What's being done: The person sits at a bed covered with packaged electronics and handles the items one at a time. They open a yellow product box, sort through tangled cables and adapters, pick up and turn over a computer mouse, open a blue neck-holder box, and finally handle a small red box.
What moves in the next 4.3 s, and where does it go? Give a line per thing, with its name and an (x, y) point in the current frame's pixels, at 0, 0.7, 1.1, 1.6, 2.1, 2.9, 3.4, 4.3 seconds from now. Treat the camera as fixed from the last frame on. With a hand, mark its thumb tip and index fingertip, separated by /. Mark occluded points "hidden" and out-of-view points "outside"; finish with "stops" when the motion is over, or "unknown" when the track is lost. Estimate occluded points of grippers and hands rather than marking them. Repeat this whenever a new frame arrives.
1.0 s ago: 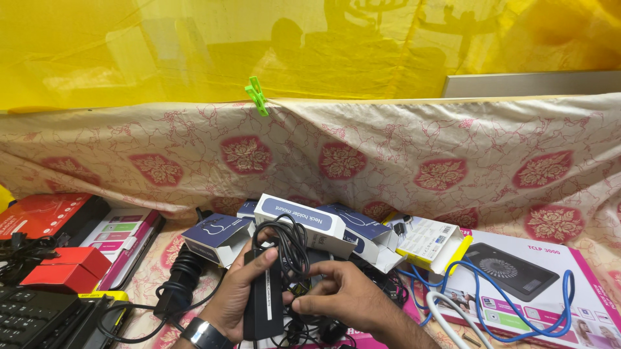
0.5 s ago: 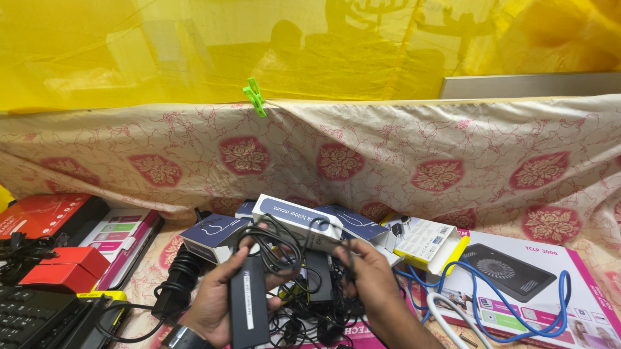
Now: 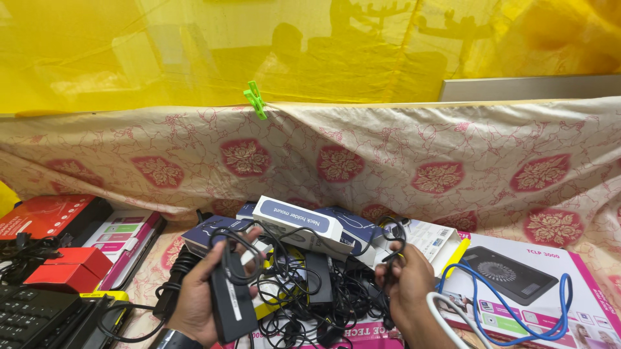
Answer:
black power adapter with cable: (232, 296) (262, 306) (249, 283) (265, 279) (336, 273) (350, 263) stops
small red box: (84, 259) (84, 259) (84, 259) (84, 259) (84, 259) (84, 259) (84, 259) (114, 246)
left hand: (218, 244)/(242, 231) (299, 270)/(300, 264) (229, 237)/(234, 243) (240, 258)/(242, 246) (306, 260)/(301, 264) (257, 262)/(260, 260) (156, 271)/(153, 263) (129, 253)/(89, 223)
right hand: (400, 243)/(392, 243) (351, 271)/(360, 254) (387, 258)/(406, 260) (393, 249)/(377, 250) (320, 300)/(319, 278) (252, 271)/(256, 256) (159, 289)/(167, 263) (159, 284)/(166, 281)

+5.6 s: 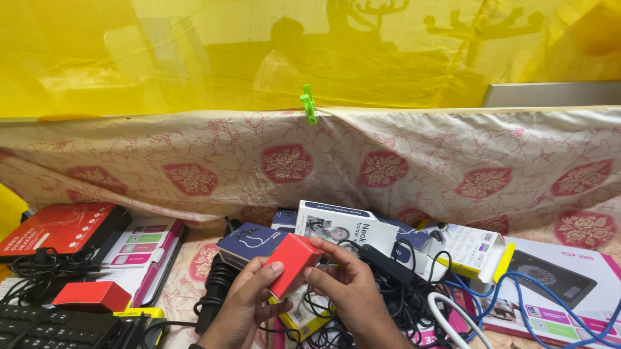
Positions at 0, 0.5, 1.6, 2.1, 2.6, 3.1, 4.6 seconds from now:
small red box: (290, 265) (339, 279) (368, 276) (366, 269) stops
left hand: (275, 265)/(283, 263) (311, 275)/(315, 262) (339, 283)/(341, 266) (342, 276)/(333, 252) (350, 279)/(342, 245) (352, 282)/(346, 252) (353, 275)/(338, 238)
right hand: (307, 272)/(308, 241) (344, 294)/(357, 243) (370, 271)/(357, 242) (372, 255)/(353, 237) (376, 251)/(357, 229) stops

